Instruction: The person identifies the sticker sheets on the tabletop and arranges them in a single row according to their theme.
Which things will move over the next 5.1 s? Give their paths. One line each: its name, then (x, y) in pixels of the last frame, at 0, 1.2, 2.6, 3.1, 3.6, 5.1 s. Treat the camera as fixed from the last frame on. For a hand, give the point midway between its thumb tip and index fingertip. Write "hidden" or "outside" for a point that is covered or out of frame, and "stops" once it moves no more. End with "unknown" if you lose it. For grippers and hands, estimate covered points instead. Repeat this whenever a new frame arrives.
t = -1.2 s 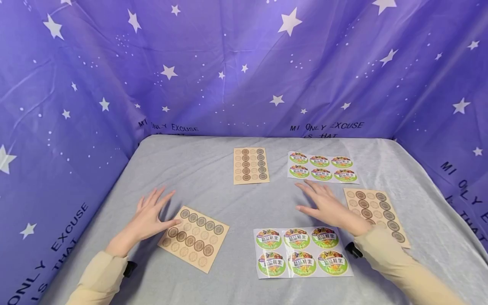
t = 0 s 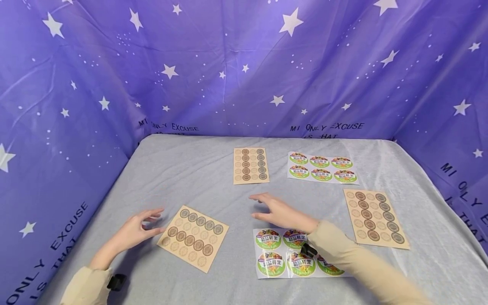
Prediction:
brown sheet of round stickers: (193, 238) (193, 239) (192, 239) (191, 236) (189, 232) (172, 208)
left hand: (165, 220) (166, 234) (168, 230) (169, 224) (166, 218) (146, 202)
right hand: (254, 206) (226, 222) (223, 229) (221, 227) (217, 227) (197, 213)

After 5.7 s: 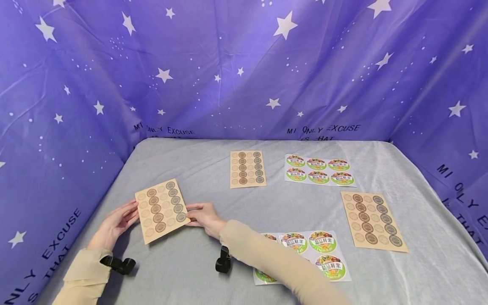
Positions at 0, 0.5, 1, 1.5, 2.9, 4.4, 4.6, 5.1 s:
brown sheet of round stickers: (162, 210) (158, 207) (153, 207) (149, 207) stops
left hand: (136, 205) (137, 197) (135, 197) (134, 196) (142, 188) (197, 175) (203, 174) (216, 174)
right hand: (187, 213) (180, 213) (174, 215) (169, 217) (183, 207) (242, 180) (248, 178) (260, 173)

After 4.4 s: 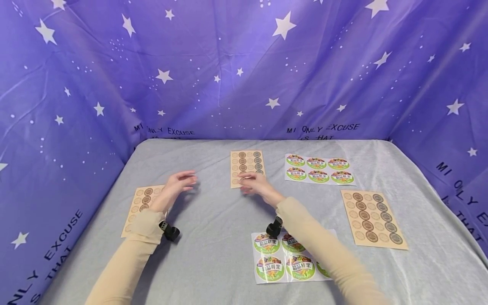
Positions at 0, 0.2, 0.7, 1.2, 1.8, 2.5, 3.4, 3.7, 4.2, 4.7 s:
left hand: (198, 176) (203, 175) (217, 174) (226, 172) (232, 169) (236, 170) (235, 168) (231, 167) (226, 168) (223, 170)
right hand: (242, 180) (248, 178) (260, 172) (267, 169) (267, 168) (266, 170) (269, 169) (268, 168) (266, 169) (263, 171)

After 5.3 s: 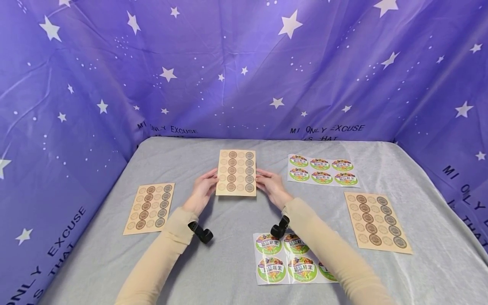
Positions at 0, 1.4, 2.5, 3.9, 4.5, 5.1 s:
brown sheet of round stickers: (236, 172) (212, 188) (194, 201) (190, 204) stops
left hand: (221, 174) (195, 192) (175, 205) (173, 210) (173, 210) (176, 204)
right hand: (259, 175) (235, 189) (216, 200) (211, 206) (212, 208) (217, 209)

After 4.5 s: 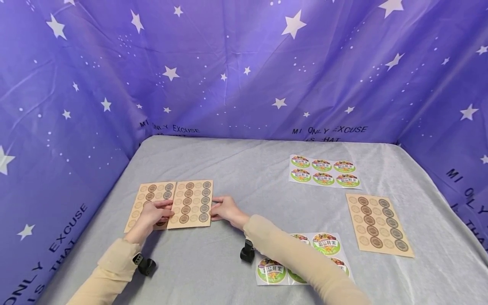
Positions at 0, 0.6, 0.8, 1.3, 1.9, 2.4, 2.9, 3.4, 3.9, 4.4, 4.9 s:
left hand: (174, 208) (177, 203) (183, 202) (199, 199) (223, 196) (245, 194) (266, 196) (286, 197) (305, 197) (322, 200) (338, 203)
right hand: (213, 208) (217, 209) (222, 206) (239, 203) (265, 198) (290, 196) (311, 198) (333, 201) (354, 204) (375, 207) (392, 209)

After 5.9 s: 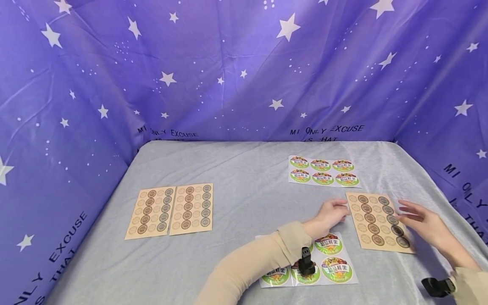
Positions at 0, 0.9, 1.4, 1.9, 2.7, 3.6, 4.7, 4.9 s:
brown sheet of round stickers: (379, 221) (379, 221) (380, 222) (379, 222) (363, 211) (323, 200) (282, 195) (276, 195)
left hand: (356, 209) (359, 214) (362, 215) (357, 214) (342, 203) (304, 190) (265, 187) (261, 187)

